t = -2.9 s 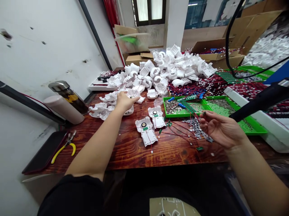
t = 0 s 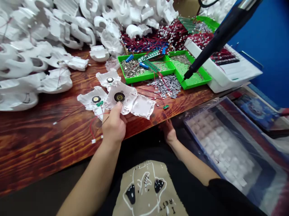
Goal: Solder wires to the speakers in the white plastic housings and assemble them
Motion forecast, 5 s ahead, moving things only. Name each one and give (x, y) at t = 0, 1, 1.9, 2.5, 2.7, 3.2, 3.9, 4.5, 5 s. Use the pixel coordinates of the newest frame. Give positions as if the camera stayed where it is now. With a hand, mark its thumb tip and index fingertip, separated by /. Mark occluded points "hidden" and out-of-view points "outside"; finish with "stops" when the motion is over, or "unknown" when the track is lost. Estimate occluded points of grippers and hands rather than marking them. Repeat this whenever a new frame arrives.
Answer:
white plastic housing with speaker: (129, 101) (101, 97) (102, 102) (103, 107) (105, 106) (114, 106) (68, 59) (126, 53) (123, 56)
small green circuit board with wires: hidden hidden (128, 113) (108, 109) (110, 109) (116, 108) (67, 55) (106, 55) (122, 55)
green circuit board strip: (154, 67) (154, 67) (154, 67) (154, 67) (154, 67) (154, 67) (154, 67) (155, 57) (156, 48)
left hand: (120, 98)/(119, 91) (97, 100)/(105, 92) unknown
right hand: (162, 119)/(160, 117) (140, 118)/(144, 112) (141, 111)/(139, 107) (127, 103)/(129, 105) (127, 101)/(130, 103) (136, 102)/(134, 97) (151, 59)/(158, 58) (147, 69)/(152, 63) (161, 55)/(161, 48)

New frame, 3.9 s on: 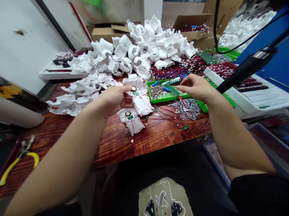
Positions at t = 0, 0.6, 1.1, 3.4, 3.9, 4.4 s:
white plastic housing with speaker: (138, 97) (157, 87) stops
white plastic housing with speaker: hidden hidden hidden hidden (160, 135) (173, 140)
small green circuit board with wires: (135, 94) (147, 90) (154, 87) stops
small green circuit board with wires: hidden hidden hidden (192, 121) (203, 139) (186, 147)
green circuit board strip: (173, 91) (176, 84) (179, 78) hidden hidden hidden
left hand: (133, 88)/(136, 91) (157, 78)/(155, 81) (156, 80)/(151, 83) unknown
right hand: (176, 88)/(182, 87) (170, 93)/(175, 88) (183, 82)/(183, 77) (196, 126)/(194, 122) (205, 135)/(208, 134) (186, 148)/(189, 145)

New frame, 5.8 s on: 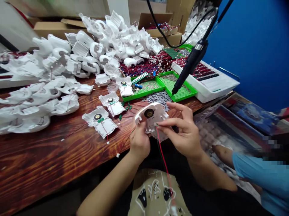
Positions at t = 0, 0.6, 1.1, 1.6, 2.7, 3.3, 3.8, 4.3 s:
white plastic housing with speaker: (153, 119) (160, 122) (161, 125) (163, 127) (161, 125) (160, 123) (149, 118) (148, 141)
small green circuit board with wires: (156, 126) (161, 123) (159, 124) (162, 127) (160, 124) (153, 120) (149, 118) (147, 136)
left hand: (146, 119)/(149, 113) (156, 130)/(159, 116) (152, 129)/(158, 115) (155, 128)/(164, 117) (153, 128)/(161, 118) (152, 127)/(157, 116) (141, 115)/(148, 111) (142, 130)/(147, 141)
right hand: (162, 127)/(161, 124) (168, 124)/(164, 124) (168, 125)/(166, 125) (173, 132)/(167, 128) (171, 128)/(163, 126) (168, 125)/(169, 130) (155, 117)/(154, 117) (158, 147)/(154, 144)

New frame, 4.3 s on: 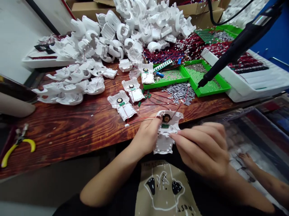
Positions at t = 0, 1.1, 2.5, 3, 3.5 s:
white plastic housing with speaker: (166, 130) (162, 171) (167, 112) (179, 113) (187, 114)
small green circuit board with wires: (165, 126) hidden (168, 119) (178, 115) (184, 115)
left hand: (161, 119)/(164, 130) (168, 155)/(168, 162) (159, 112)/(162, 98) (172, 116)/(172, 102) (181, 122)/(181, 107)
right hand: (177, 139)/(174, 135) (171, 161)/(169, 162) (175, 125)/(173, 122) (186, 118)/(185, 115) (194, 116)/(193, 113)

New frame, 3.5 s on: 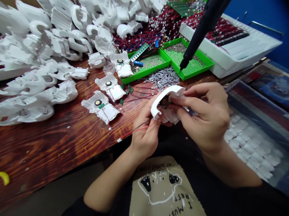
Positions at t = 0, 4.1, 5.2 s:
white plastic housing with speaker: (168, 104) hidden (154, 61)
right hand: (176, 104)/(175, 101) (135, 66)/(138, 64) (132, 92)/(132, 95)

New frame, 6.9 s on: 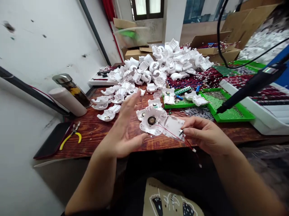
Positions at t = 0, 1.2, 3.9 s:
white plastic housing with speaker: (162, 124) (180, 127) (175, 127)
small green circuit board with wires: (182, 131) (195, 146) (175, 126)
left hand: (149, 136)/(149, 99) (165, 136)/(164, 135) (164, 131)/(169, 123)
right hand: (183, 133)/(185, 129) (198, 146)/(202, 144) (176, 128)/(188, 121)

